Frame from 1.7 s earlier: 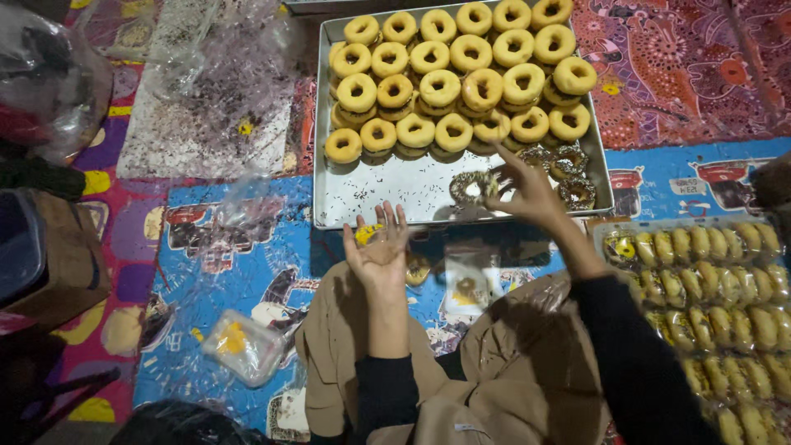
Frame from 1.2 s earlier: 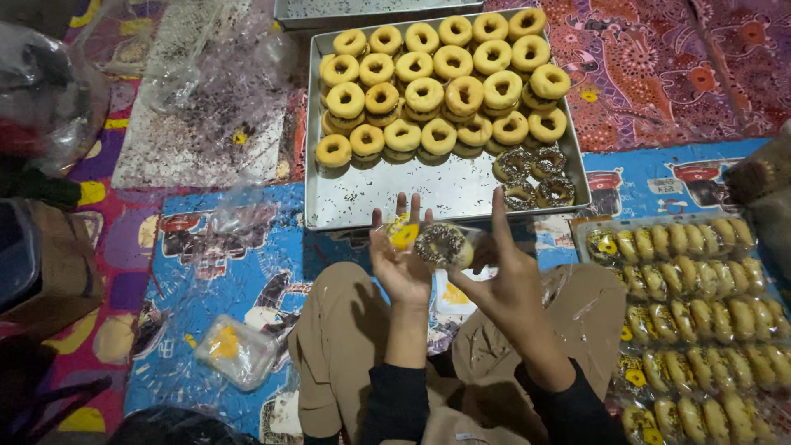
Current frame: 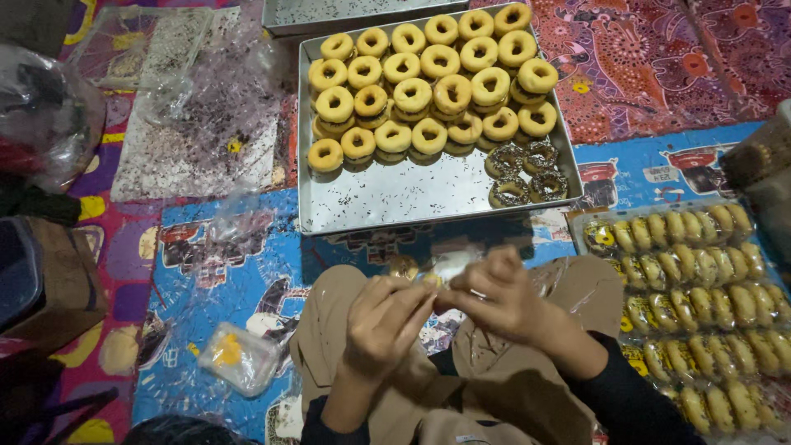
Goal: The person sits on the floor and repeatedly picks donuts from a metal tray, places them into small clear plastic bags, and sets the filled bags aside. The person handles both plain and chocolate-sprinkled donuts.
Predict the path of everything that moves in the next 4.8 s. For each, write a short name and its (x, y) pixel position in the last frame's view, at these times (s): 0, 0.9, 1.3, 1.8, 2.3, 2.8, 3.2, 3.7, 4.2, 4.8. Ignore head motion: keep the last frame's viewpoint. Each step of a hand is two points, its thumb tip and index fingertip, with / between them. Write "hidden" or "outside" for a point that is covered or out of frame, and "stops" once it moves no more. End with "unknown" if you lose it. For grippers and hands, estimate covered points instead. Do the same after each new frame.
chocolate-sprinkled donut: (431, 282) (357, 286) (361, 292) (407, 267) stops
chocolate-sprinkled donut: (504, 162) (504, 162) (504, 162) (504, 162) (504, 162) (490, 177) (419, 248) (457, 327) (439, 289) (374, 308)
clear bag with yellow logo: (431, 282) (356, 279) (361, 294) (407, 267) stops
clear bag with yellow logo: hidden hidden (457, 276) (452, 277) (448, 264) (384, 251) (391, 244) (457, 334) (439, 288) (374, 306)
left hand: (437, 296)/(427, 288) (327, 243)/(330, 245) (347, 288)/(340, 297) (405, 256)/(388, 250) (421, 243)/(430, 244) (358, 250)/(369, 239) (387, 251)/(379, 225) (416, 282)/(431, 268) (422, 319)/(423, 298) (357, 295)/(351, 302)
right hand: (456, 307)/(448, 296) (368, 238)/(376, 252) (409, 295)/(407, 304) (450, 272)/(451, 268) (448, 270)/(449, 254) (489, 197)/(523, 161) (433, 278)/(470, 214) (466, 300)/(433, 256) (463, 304)/(458, 295) (392, 296)/(390, 308)

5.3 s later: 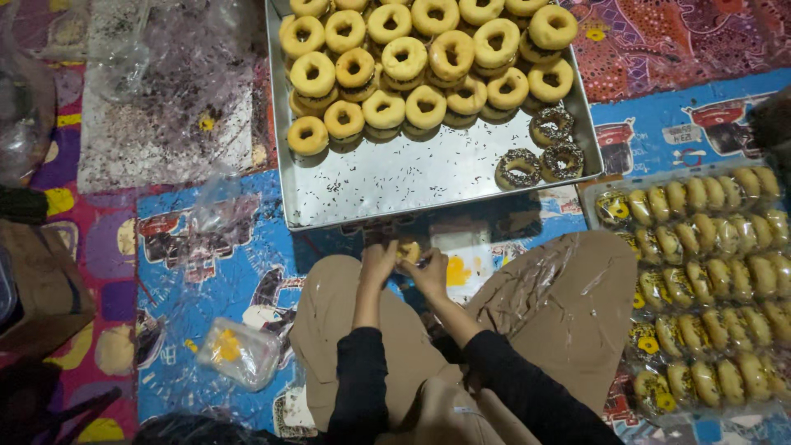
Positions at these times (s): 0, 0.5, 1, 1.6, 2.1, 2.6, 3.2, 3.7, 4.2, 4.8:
bagged donut: hidden (405, 373) (729, 312) hidden hidden hidden hidden hidden hidden hidden
chocolate-sprinkled donut: (401, 300) (400, 357) (727, 299) hidden hidden hidden hidden hidden hidden hidden
chocolate-sprinkled donut: (409, 253) (396, 338) (732, 286) hidden hidden hidden hidden hidden hidden hidden
chocolate-sprinkled donut: (518, 169) (518, 169) (518, 169) (518, 169) (518, 169) (518, 169) (515, 168) (431, 284) (440, 306) (445, 333)
clear bag with yellow logo: (401, 300) (400, 357) (727, 299) hidden hidden hidden hidden hidden hidden hidden
clear bag with yellow logo: (409, 253) (400, 337) (744, 287) hidden hidden hidden hidden hidden hidden hidden
clear bag with yellow logo: hidden hidden hidden (501, 265) (485, 264) (461, 276) (387, 248) (388, 259) (432, 312) (447, 344)
left hand: (401, 245)/(384, 244) (424, 397)/(378, 309) (528, 374)/(507, 296) (429, 296)/(404, 266) (383, 296)/(374, 283) (457, 263)/(457, 257) (365, 246)/(378, 240) (368, 262)/(380, 242) (400, 288)/(413, 264) (437, 360)/(445, 343)
right hand: (400, 260)/(422, 253) (405, 385)/(391, 327) (712, 309)/(781, 296) outside (494, 265)/(494, 253) (472, 283)/(462, 273) (493, 181)/(537, 142) (433, 307)/(479, 243) (445, 319)/(430, 270) (480, 298)/(473, 295)

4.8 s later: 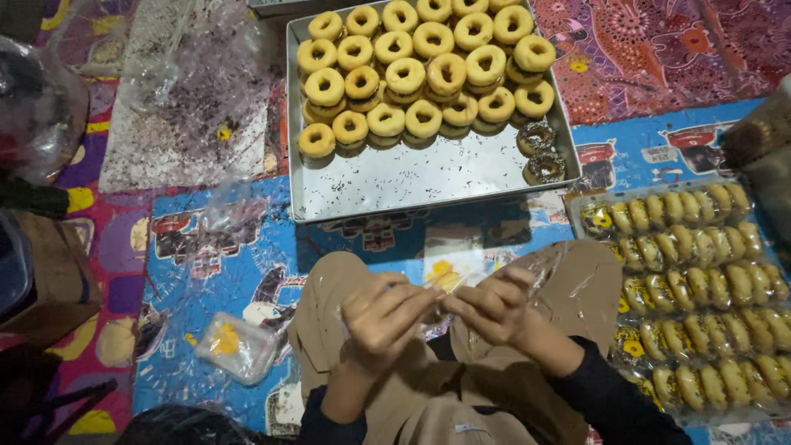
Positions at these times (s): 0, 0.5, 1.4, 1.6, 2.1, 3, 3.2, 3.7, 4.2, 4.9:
chocolate-sprinkled donut: (435, 299) (374, 270) (407, 251) stops
chocolate-sprinkled donut: (545, 168) (545, 168) (545, 168) (545, 168) (535, 175) (412, 229) (375, 232) (409, 270) (435, 270) (372, 275)
clear bag with yellow logo: (435, 299) (374, 265) (407, 251) stops
clear bag with yellow logo: (447, 269) (447, 269) (458, 251) (452, 231) (383, 226) (375, 215) (377, 233) (406, 267) (430, 271) (371, 273)
left hand: (425, 309)/(432, 289) (354, 257)/(348, 263) (463, 251)/(462, 242) (449, 258)/(424, 234) (359, 220)/(374, 208) (393, 227)/(391, 195) (394, 243)/(398, 208) (373, 258)/(397, 234) (424, 296)/(417, 288) (353, 272)/(346, 277)
right hand: (469, 266)/(462, 262) (392, 256)/(393, 267) (466, 273)/(459, 261) (450, 278)/(455, 247) (520, 166)/(551, 124) (422, 260)/(469, 188) (423, 270)/(460, 208) (427, 290)/(400, 250) (439, 306)/(440, 290) (387, 274)/(389, 279)

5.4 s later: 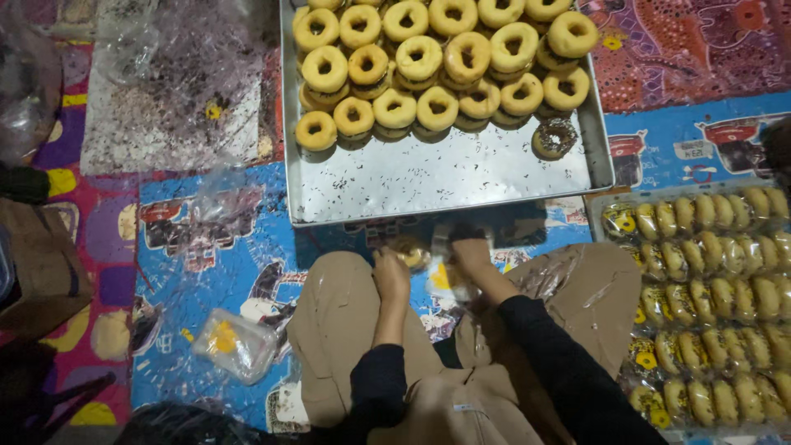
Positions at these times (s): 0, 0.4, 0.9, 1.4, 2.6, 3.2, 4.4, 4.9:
chocolate-sprinkled donut: (554, 138) (554, 138) (553, 135) (444, 266) (414, 281) (452, 358) (363, 314) (519, 286)
clear bag with yellow logo: (450, 267) (491, 236) (392, 227) (406, 233) (359, 272) (448, 335) (364, 313) (506, 287)
left hand: (395, 254)/(389, 250) (504, 262)/(509, 244) (368, 223)/(379, 216) (385, 232)/(401, 207) (382, 268)/(359, 216) (401, 298)/(417, 264) (345, 312)/(342, 321) (460, 261)/(457, 256)
right hand: (449, 252)/(455, 236) (481, 278)/(479, 264) (530, 135)/(574, 102) (440, 283)/(489, 208) (436, 282)/(462, 221) (441, 326)/(403, 287) (386, 300)/(387, 305) (520, 289)/(517, 277)

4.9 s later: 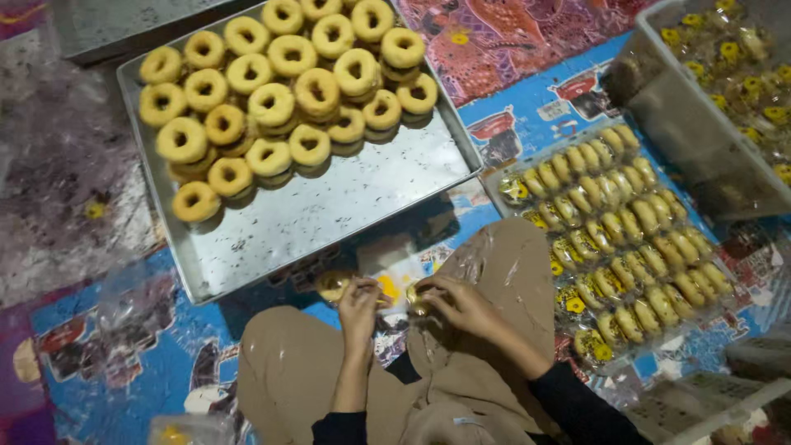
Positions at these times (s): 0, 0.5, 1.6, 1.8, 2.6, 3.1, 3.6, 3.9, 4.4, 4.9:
metal tray of stacked donuts: (292, 138) (292, 138) (292, 138) (292, 138) (292, 138) (292, 138) (292, 138) (292, 138) (302, 120) (324, 175)
chocolate-sprinkled donut: (334, 286) (353, 276) (452, 247) (512, 214) hidden hidden hidden hidden hidden hidden
chocolate-sprinkled donut: (420, 298) hidden (469, 234) (535, 211) (643, 112) hidden hidden hidden hidden hidden
clear bag with yellow logo: (334, 286) (353, 276) (452, 247) (512, 214) hidden hidden hidden hidden hidden hidden
clear bag with yellow logo: (420, 298) hidden (469, 234) (539, 211) (643, 112) hidden hidden hidden hidden hidden
left hand: (373, 287)/(370, 283) (377, 279)/(354, 270) (469, 247)/(465, 223) (526, 201)/(521, 194) (403, 230)/(422, 228) (387, 289)/(361, 275) (380, 295)/(361, 287) (326, 304)/(309, 300) (173, 260)/(175, 268) (369, 351)/(368, 356)
right hand: (431, 296)/(425, 286) (411, 278)/(404, 255) (508, 248)/(525, 179) (520, 223)/(533, 176) (638, 98)/(662, 95) (418, 271)/(413, 264) (371, 267)/(364, 256) (382, 274)/(382, 272) (364, 256)/(374, 244) (427, 229)/(433, 196)

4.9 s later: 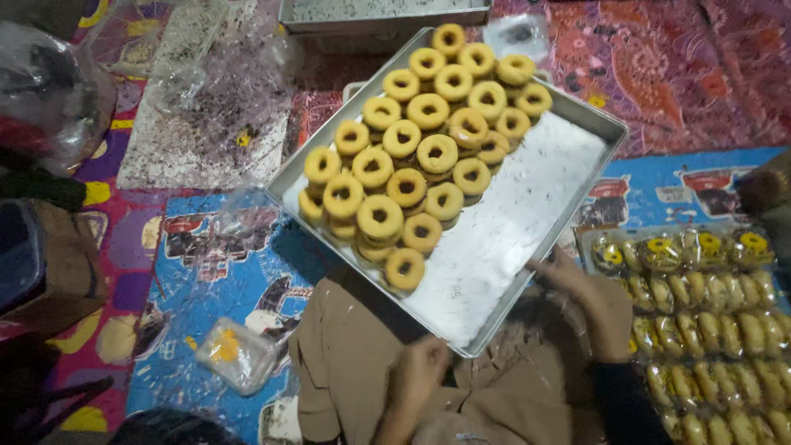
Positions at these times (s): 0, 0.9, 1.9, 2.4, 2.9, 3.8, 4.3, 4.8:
metal tray of stacked donuts: (445, 183) (447, 195) (478, 135) stops
chocolate-sprinkled donut: hidden hidden (439, 181) (439, 181) (439, 181) (438, 293) (410, 274) (448, 307)
clear bag with yellow logo: hidden hidden (458, 294) (447, 290) (464, 261) (383, 270) (387, 279) (441, 333)
left hand: (444, 345)/(440, 351) (389, 304)/(374, 297) (338, 219)/(321, 230) (456, 293)/(432, 278) (485, 296)/(480, 272) (362, 261)/(392, 243) (395, 278)/(373, 246) (436, 353)/(432, 340)
right hand: (524, 264)/(539, 237) (473, 341)/(498, 302) (629, 222)/(635, 209) (457, 278)/(461, 264) (469, 303)/(460, 283) (433, 324)/(468, 271) (421, 314)/(457, 259) (451, 348)/(445, 326)

